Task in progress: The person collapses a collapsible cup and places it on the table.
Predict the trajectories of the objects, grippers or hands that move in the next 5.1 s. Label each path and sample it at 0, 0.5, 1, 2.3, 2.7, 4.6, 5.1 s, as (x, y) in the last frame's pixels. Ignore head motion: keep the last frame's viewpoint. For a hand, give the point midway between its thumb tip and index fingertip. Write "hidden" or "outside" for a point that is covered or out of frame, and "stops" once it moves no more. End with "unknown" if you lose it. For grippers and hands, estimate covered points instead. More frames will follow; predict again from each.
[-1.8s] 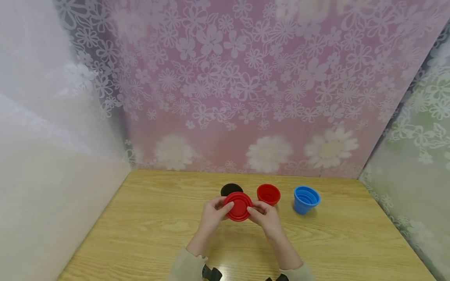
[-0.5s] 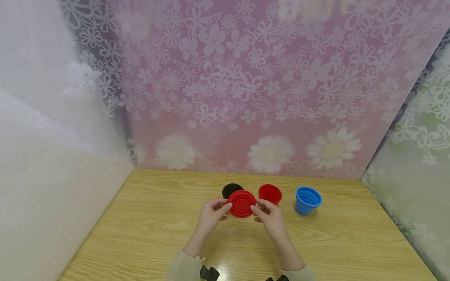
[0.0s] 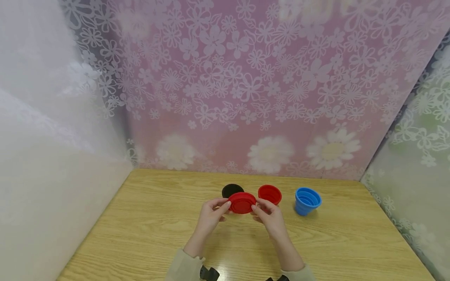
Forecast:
collapsed red silicone cup: (242, 203) (241, 204) (240, 207) (209, 203) (198, 202) (194, 204) (193, 204)
left hand: (236, 201) (235, 201) (233, 201) (204, 198) (194, 198) unknown
right hand: (258, 202) (258, 202) (257, 203) (225, 199) (214, 200) (207, 204) (209, 205)

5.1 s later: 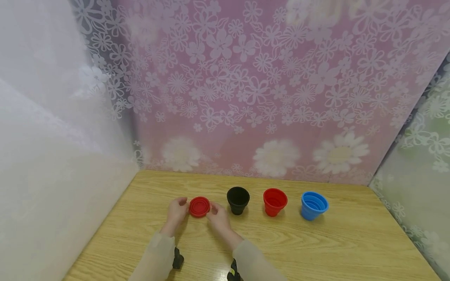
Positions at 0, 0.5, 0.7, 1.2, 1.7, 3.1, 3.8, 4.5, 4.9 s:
black collapsible cup: (238, 200) (238, 200) (238, 200) (238, 200) (238, 200) (239, 201) (241, 207) (242, 214) (243, 225)
left hand: (195, 200) (216, 200) (220, 201) (228, 204) (230, 201) (236, 201) (236, 203) (237, 206) (236, 210)
right hand: (214, 208) (225, 212) (230, 215) (248, 213) (254, 203) (250, 201) (254, 206) (256, 206) (258, 209)

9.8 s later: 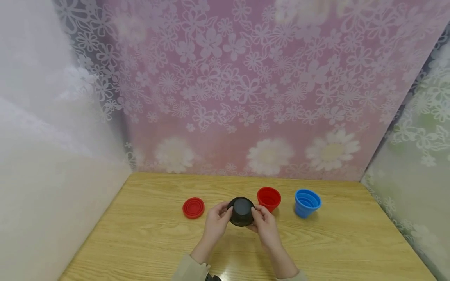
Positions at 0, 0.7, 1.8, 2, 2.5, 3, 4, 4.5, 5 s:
black collapsible cup: (241, 212) (241, 214) (239, 206) (238, 201) (238, 198) (239, 202) (238, 215) stops

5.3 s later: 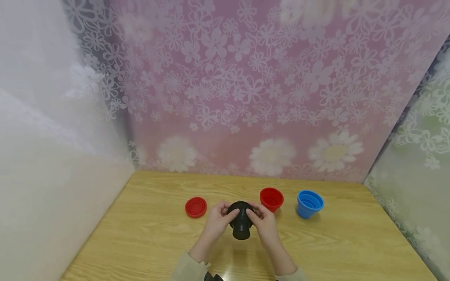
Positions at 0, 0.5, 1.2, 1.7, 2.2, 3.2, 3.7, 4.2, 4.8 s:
black collapsible cup: (241, 219) (240, 223) (237, 223) (237, 223) (237, 222) (239, 220) (237, 213) stops
left hand: (242, 210) (244, 211) (242, 212) (242, 211) (240, 211) (242, 209) (234, 203) (236, 204) (240, 206)

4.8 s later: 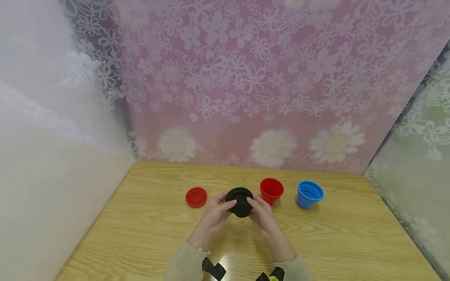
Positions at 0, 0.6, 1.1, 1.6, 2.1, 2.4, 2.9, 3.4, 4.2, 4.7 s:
left hand: (241, 198) (241, 200) (240, 201) (240, 196) (240, 195) (240, 195) (239, 193) (237, 189) (237, 192) (239, 196)

